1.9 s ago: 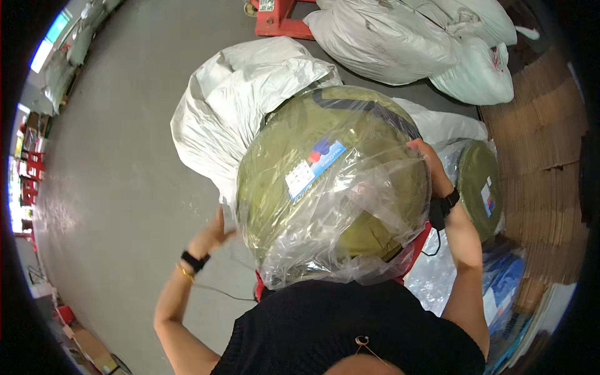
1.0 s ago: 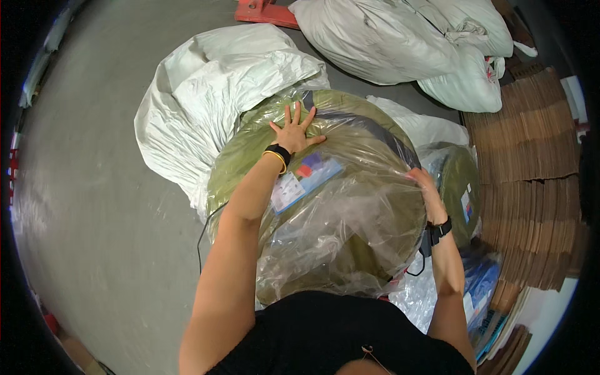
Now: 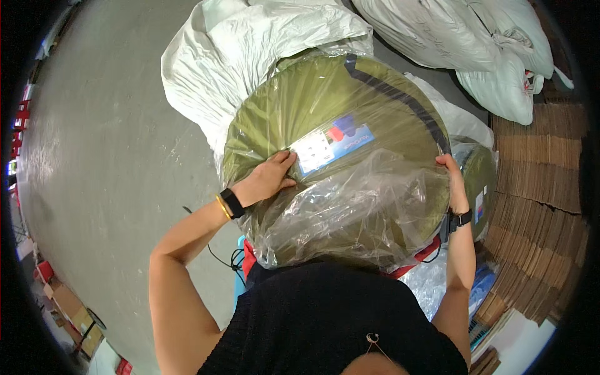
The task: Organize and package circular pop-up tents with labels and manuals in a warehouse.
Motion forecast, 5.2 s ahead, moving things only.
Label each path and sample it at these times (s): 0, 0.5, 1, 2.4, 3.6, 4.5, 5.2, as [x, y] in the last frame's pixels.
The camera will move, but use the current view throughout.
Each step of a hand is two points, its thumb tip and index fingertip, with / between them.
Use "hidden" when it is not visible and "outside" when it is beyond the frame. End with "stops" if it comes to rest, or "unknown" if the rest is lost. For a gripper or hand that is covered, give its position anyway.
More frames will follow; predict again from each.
olive green round tent in clear plastic bag: [336, 159] [339, 159] [339, 157] [407, 138] [480, 132] [397, 146] [397, 194]
left hand: [296, 185]/[302, 160] [290, 175]/[287, 160] [295, 163]/[289, 147] [279, 100]/[297, 106] unknown
right hand: [445, 157]/[440, 160] [445, 154]/[439, 156] [444, 150]/[434, 151] [563, 122]/[556, 117] [482, 212]/[475, 191] [458, 213]/[456, 205] [431, 250]/[429, 243]

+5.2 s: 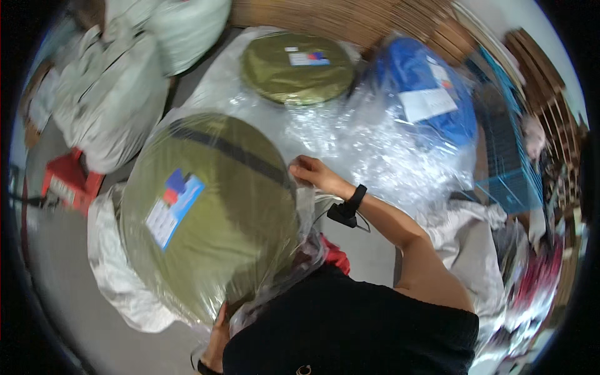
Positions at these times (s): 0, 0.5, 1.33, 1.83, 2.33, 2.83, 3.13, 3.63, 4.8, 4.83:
olive green round tent in clear plastic bag: [211, 216] [205, 206] [149, 213] [149, 213] [149, 213] [149, 213] [149, 213] [149, 213] [170, 183] [178, 190]
white sheet of warning labels: [427, 103] [427, 103] [183, 202] [178, 214] [168, 228] [171, 232] [171, 229] [159, 245] [180, 180] [196, 151]
small white warning sticker: hidden hidden [145, 202] [158, 212] [145, 220] [150, 223] [164, 223] [156, 238] [89, 175] [97, 176]
left hand: [254, 313]/[258, 294] [239, 336]/[246, 326] [143, 253]/[118, 233] [148, 246]/[124, 224] [148, 251]/[131, 238] [147, 253]/[139, 243] [150, 254]/[143, 245] [157, 271]/[147, 258] [172, 280]/[136, 250] [154, 279]/[127, 258]
right hand: [299, 164]/[298, 161] [429, 110]/[426, 114] [173, 224]/[165, 212] [148, 212]/[130, 175] [149, 224]/[137, 211] [152, 224]/[142, 218] [154, 222]/[143, 216] [146, 227]/[136, 220] [183, 156]/[173, 133] [201, 123]/[193, 95]

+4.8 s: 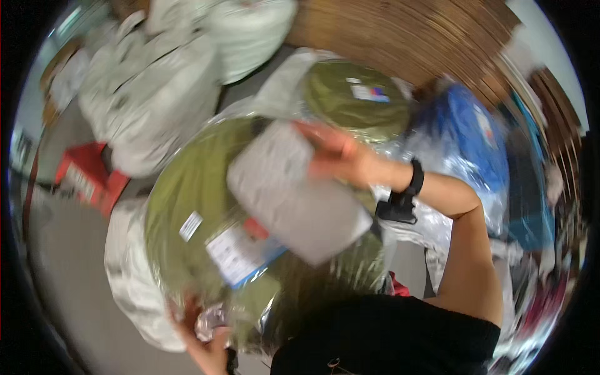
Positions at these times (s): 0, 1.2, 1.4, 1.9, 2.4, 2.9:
olive green round tent in clear plastic bag: [262, 230] [290, 208] [297, 177] [348, 90] [354, 105] [357, 104]
white sheet of warning labels: [295, 192] [477, 162] stops
small white warning sticker: [190, 226] [270, 153] [305, 106] [360, 47] [364, 66] [367, 66]
left hand: [231, 327]/[188, 302] [186, 283]/[173, 278] [175, 229]/[163, 218] [294, 102]/[295, 100] [297, 141]/[297, 138] [271, 158]/[268, 160]
right hand: [323, 168]/[307, 130] [380, 189]/[369, 193] [390, 182]/[381, 181] [413, 116]/[407, 118] [405, 125]/[403, 133] [381, 183]/[382, 182]

